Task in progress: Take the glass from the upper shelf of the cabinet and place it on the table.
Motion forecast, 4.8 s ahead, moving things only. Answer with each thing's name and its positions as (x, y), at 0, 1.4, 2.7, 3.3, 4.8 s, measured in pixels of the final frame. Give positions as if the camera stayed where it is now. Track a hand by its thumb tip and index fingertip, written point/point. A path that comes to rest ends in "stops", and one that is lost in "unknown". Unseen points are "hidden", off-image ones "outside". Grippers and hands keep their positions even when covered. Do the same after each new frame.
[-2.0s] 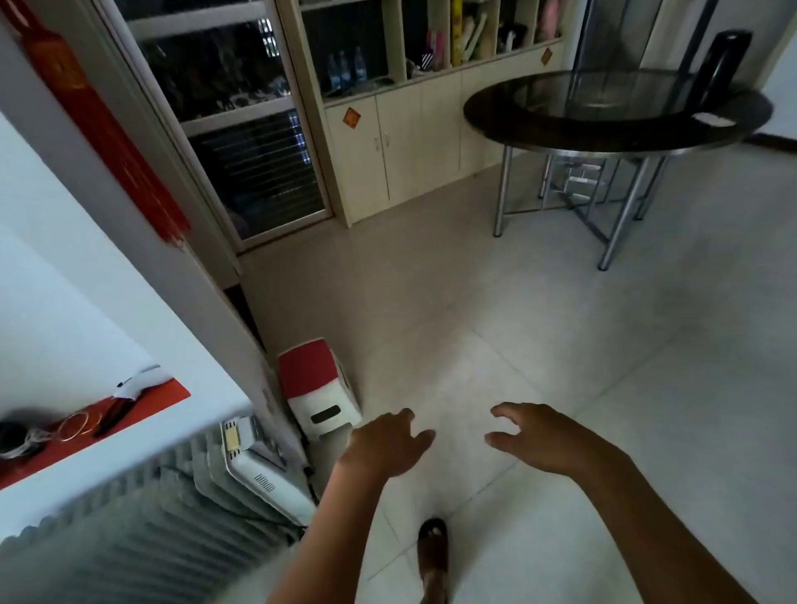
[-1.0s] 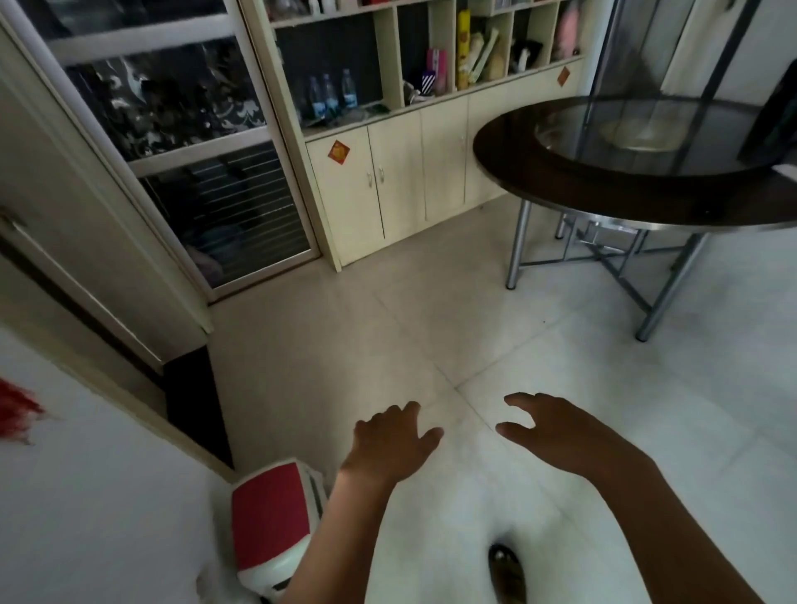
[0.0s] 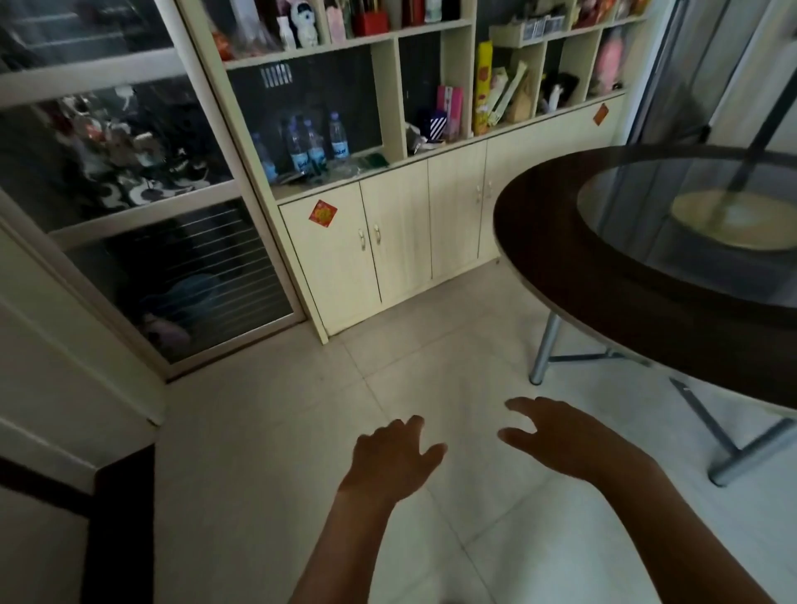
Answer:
left hand: (447, 440)/(423, 414) (427, 171)/(417, 172) outside outside outside
right hand: (497, 425)/(503, 392) (444, 166)/(448, 162) outside outside outside

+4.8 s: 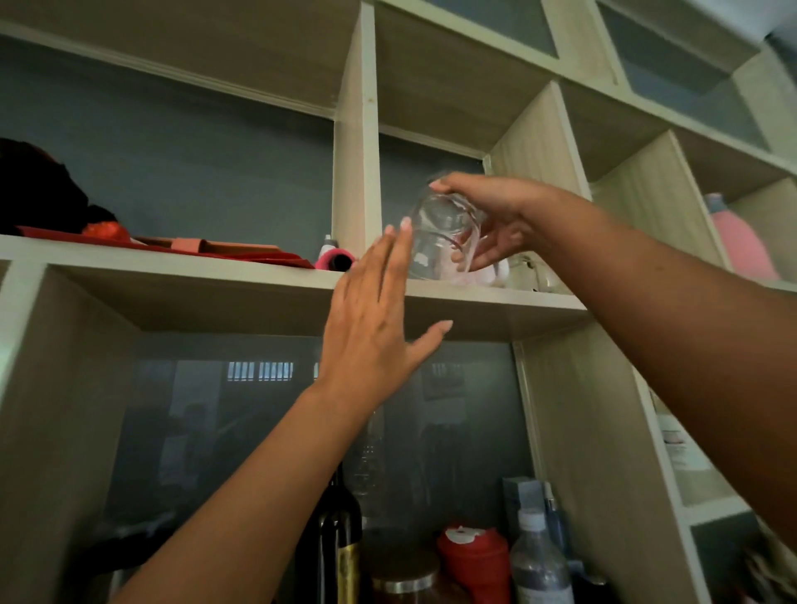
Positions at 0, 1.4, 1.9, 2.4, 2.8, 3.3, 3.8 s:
clear drinking glass without handle: (442, 237) outside hidden hidden hidden hidden hidden
left hand: (452, 320)/(405, 221) outside/(650, 518) unknown
right hand: (427, 190)/(442, 221) outside unknown

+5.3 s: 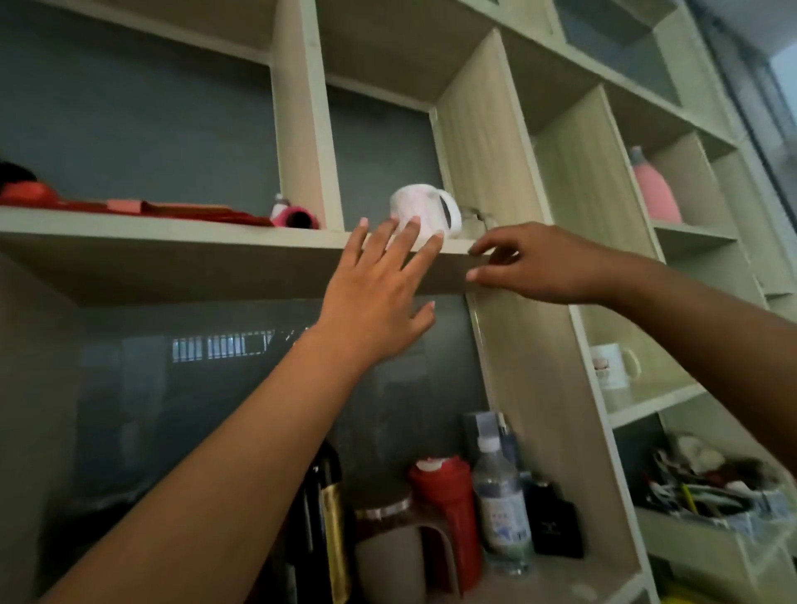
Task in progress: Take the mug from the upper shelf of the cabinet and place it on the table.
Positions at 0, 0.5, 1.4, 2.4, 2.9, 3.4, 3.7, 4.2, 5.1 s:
white and pink ceramic mug: (422, 212) (419, 213) (456, 180) (663, 558) outside hidden hidden hidden hidden
left hand: (436, 292)/(439, 216) (419, 306)/(423, 236) (480, 260)/(416, 164) (707, 573)/(652, 470) outside unknown
right hand: (462, 262)/(459, 236) (446, 230)/(434, 217) (487, 165)/(496, 161) (736, 530)/(786, 570) unknown

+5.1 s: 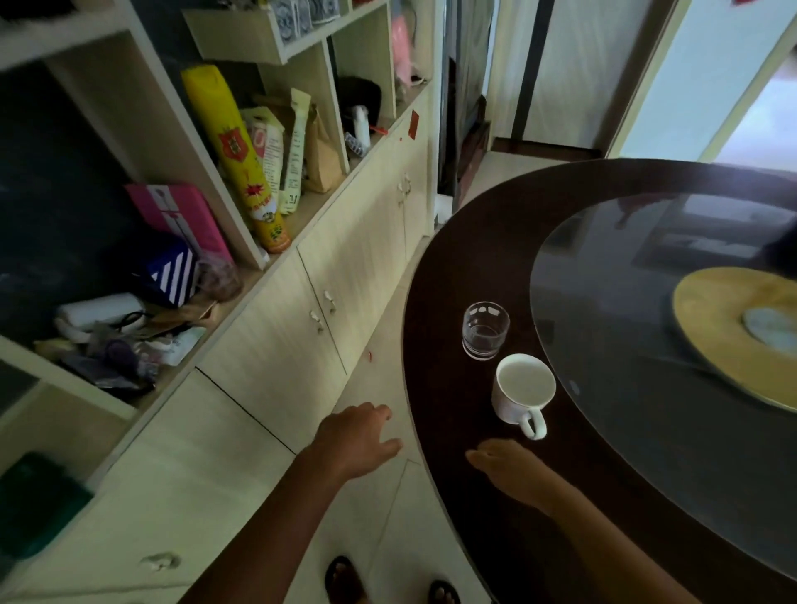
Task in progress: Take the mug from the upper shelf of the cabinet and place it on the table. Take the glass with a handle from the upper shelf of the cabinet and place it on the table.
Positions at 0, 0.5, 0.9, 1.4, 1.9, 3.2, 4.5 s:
clear glass cup with handle: hidden hidden hidden hidden hidden outside (561, 482)
left hand: (406, 432)/(391, 401) (190, 260)/(183, 241) outside unknown
right hand: (472, 458)/(474, 459) (225, 247)/(242, 221) outside unknown

